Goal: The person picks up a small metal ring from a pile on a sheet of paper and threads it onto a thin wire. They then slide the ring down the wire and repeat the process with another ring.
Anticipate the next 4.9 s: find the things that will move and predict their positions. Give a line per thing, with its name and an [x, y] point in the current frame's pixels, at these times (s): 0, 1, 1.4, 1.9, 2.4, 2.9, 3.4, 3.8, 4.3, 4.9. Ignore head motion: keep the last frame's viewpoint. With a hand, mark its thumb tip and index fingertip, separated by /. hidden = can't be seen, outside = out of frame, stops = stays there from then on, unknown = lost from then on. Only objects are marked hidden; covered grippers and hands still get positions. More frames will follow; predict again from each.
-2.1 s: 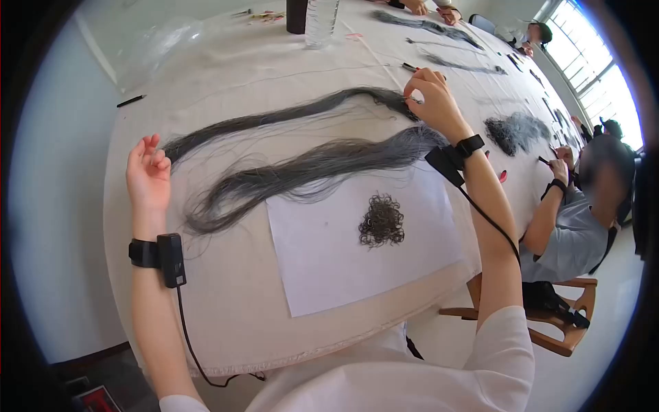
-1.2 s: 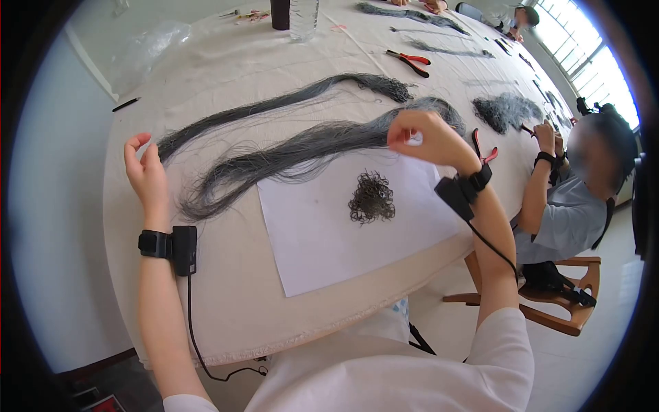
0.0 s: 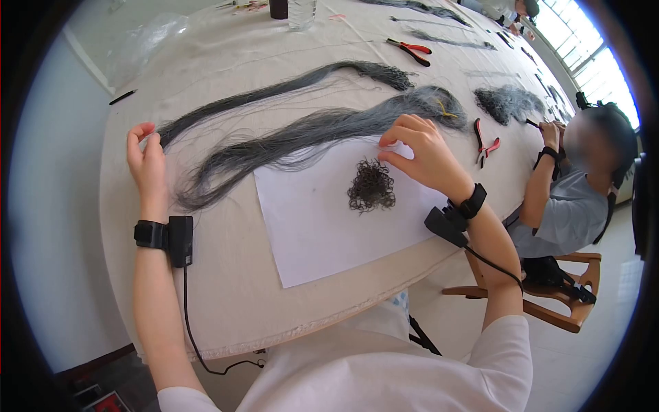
small dark metal fishhook: hidden [365, 158] [360, 155] [360, 154] [356, 142] [324, 162] [283, 153] [285, 153] [313, 178] [312, 174]
left hand: [154, 133]/[153, 125] [155, 135]/[154, 127] [155, 134]/[156, 126] [156, 136]/[156, 127] [202, 122]/[208, 113] [310, 166]/[309, 162] [279, 155]/[280, 161] [280, 157]/[280, 159] [310, 181]/[310, 186] [307, 179]/[309, 182]
right hand: [390, 151]/[395, 147] [376, 155]/[372, 152] [370, 151]/[367, 147] [370, 150]/[371, 147] [367, 139]/[365, 138] [343, 159]/[343, 155] [371, 143]/[371, 141] [368, 143]/[369, 141] [381, 140]/[383, 133] [386, 136]/[389, 131]

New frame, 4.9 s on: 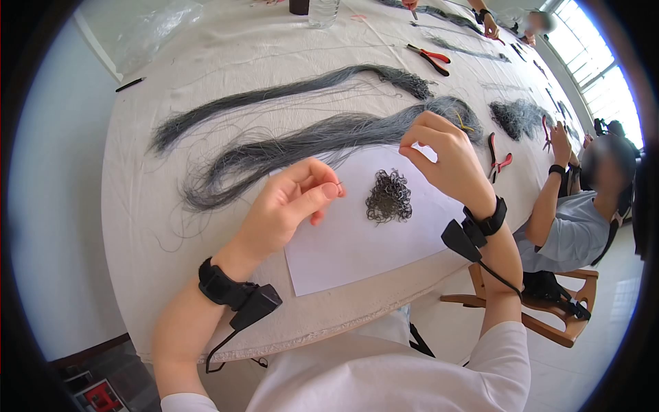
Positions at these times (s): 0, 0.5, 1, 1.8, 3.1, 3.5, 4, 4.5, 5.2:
small dark metal fishhook: [339, 184] [214, 90] [271, 147] [343, 219] [341, 215] [325, 192] [304, 160] [316, 167] [318, 165]
thin gray wire strand: [379, 147] [356, 173] [260, 309] [353, 159] [309, 210] [330, 175] [318, 162] [326, 167] [332, 162]
left hand: [334, 189]/[334, 192] [209, 97]/[229, 95] unknown
right hand: [410, 148]/[413, 143] [396, 168]/[396, 161] [288, 324]/[258, 312] [404, 127]/[392, 154] [337, 223]/[345, 251] [345, 226]/[323, 232] [334, 166]/[328, 178] [323, 196]/[313, 195] [340, 173]/[326, 177]

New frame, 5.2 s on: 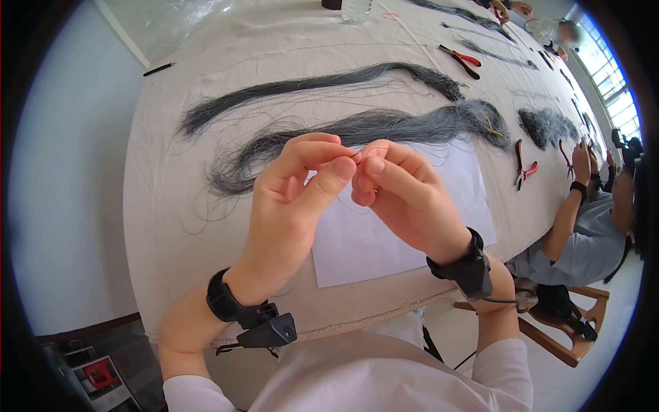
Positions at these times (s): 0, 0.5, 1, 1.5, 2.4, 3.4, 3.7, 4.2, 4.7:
small dark metal fishhook: [356, 154] [362, 163] [359, 172] [365, 177] [363, 183] [293, 129] hidden hidden hidden
thin gray wire strand: [370, 152] [367, 165] [362, 173] [368, 170] [364, 176] [267, 204] [373, 172] [370, 138] [350, 167]
left hand: [343, 172]/[349, 158] [349, 175]/[352, 163] [352, 182]/[349, 179] [348, 178]/[342, 163] [349, 178]/[328, 165] [269, 127]/[241, 106] [232, 104]/[213, 92] [248, 112]/[228, 89] [304, 176]/[275, 131]
right hand: [377, 164]/[362, 168] [367, 179]/[353, 182] [370, 179]/[370, 169] [374, 175]/[378, 169] [377, 181]/[375, 172] [287, 246]/[268, 216] [541, 171]/[523, 189] [635, 201]/[624, 206] [398, 144]/[378, 110]

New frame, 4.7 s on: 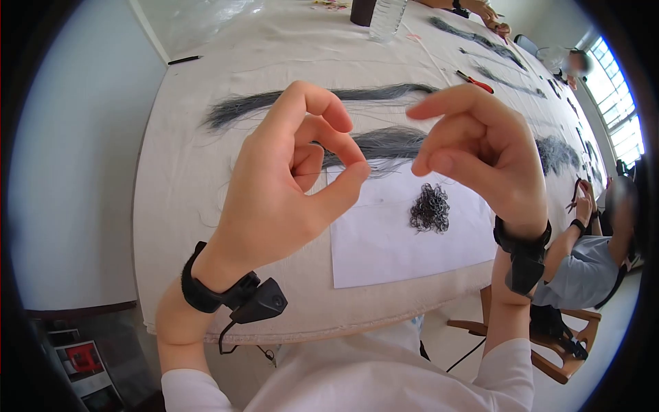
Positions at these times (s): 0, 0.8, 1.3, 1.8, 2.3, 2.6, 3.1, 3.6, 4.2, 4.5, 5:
small dark metal fishhook: hidden [384, 170] [383, 168] [383, 168] [380, 172] [382, 170] [386, 173] [377, 172] [391, 183] [375, 167] [372, 154]
thin gray wire strand: [396, 172] [394, 163] [388, 167] [388, 168] [389, 169] [385, 171] [390, 174] [393, 172] [406, 173] [391, 170] [373, 166]
left hand: [351, 176]/[335, 133] [353, 179]/[348, 133] [357, 176]/[346, 132] [354, 179]/[347, 126] [358, 182]/[357, 130] [350, 178]/[354, 134] [357, 187]/[352, 112] [347, 185]/[347, 115] [358, 184]/[332, 126] [348, 177]/[307, 117] [351, 159]/[299, 115]
right hand: [437, 157]/[424, 128] [418, 169]/[416, 151] [405, 181]/[404, 153] [404, 185]/[399, 151] [414, 181]/[407, 156] [410, 183]/[402, 162] [411, 181]/[405, 162] [409, 183]/[400, 157] [433, 172]/[426, 151] [420, 175]/[415, 166] [407, 193]/[389, 186]

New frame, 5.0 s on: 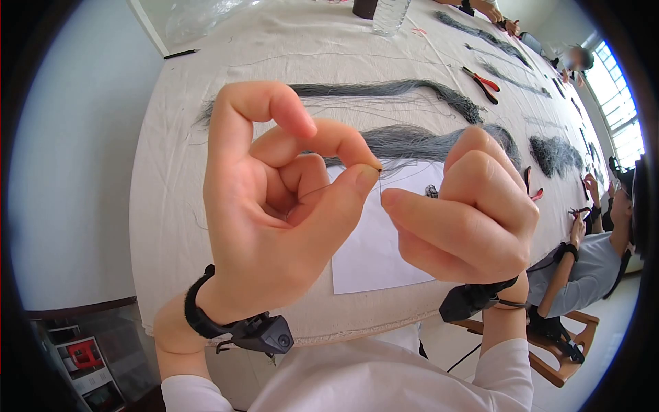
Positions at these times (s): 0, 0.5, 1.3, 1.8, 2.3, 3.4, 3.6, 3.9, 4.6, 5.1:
small dark metal fishhook: [379, 170] [409, 210] [378, 180] [401, 192] [417, 213] [412, 212] [409, 204] [398, 189] [394, 185] [393, 201]
thin gray wire strand: [380, 181] [414, 194] [375, 194] [401, 202] [416, 206] [420, 199] [430, 194] [421, 197] [414, 194] [415, 195]
left hand: [354, 173]/[296, 124] [358, 201]/[350, 183] [315, 210]/[260, 200] [352, 203]/[334, 200] [367, 214]/[357, 220] [363, 218]/[314, 237] [364, 215]/[302, 234] [371, 206]/[332, 229] [363, 199]/[323, 222] [358, 208]/[295, 207]
right hand: [414, 206]/[396, 205] [431, 180]/[433, 167] [399, 217]/[387, 208] [410, 285]/[410, 221] [424, 198]/[431, 161] [427, 200]/[433, 167] [446, 195]/[464, 146] [463, 225]/[472, 208] [446, 206]/[450, 175] [451, 200]/[451, 176]

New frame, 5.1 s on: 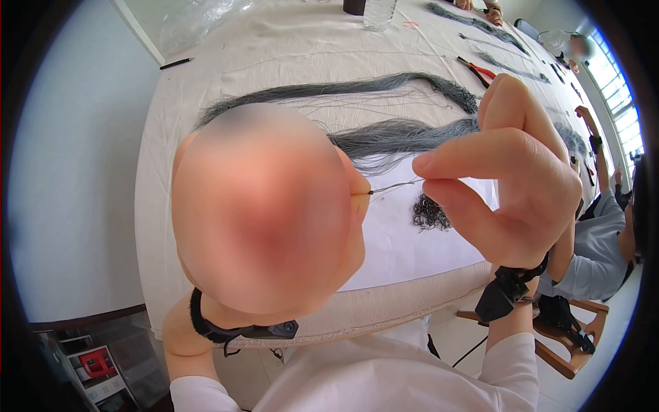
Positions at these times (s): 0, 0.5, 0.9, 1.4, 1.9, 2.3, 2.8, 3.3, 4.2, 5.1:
small dark metal fishhook: [370, 193] [378, 197] [386, 198] [382, 198] [387, 200] [391, 196] [389, 197] [378, 196] [387, 216] hidden
thin gray wire strand: [394, 185] [403, 183] [397, 193] [387, 197] [345, 213] [346, 212] [345, 217] [336, 219] [407, 200] [380, 194]
left hand: [339, 202]/[265, 203] [363, 212]/[280, 199] [357, 212]/[289, 200] [346, 214]/[278, 204] [352, 215]/[290, 210] [348, 213]/[293, 209] [353, 211]/[305, 214] [351, 209]/[300, 209] [351, 222]/[308, 209] [340, 195]/[326, 209]
right hand: [439, 189]/[433, 164] [456, 173]/[451, 143] [436, 204]/[424, 175] [423, 208]/[407, 173] [422, 215]/[407, 181] [431, 206]/[411, 174] [430, 208]/[409, 178] [414, 215]/[396, 178] [435, 192]/[428, 165] [420, 207]/[404, 190]

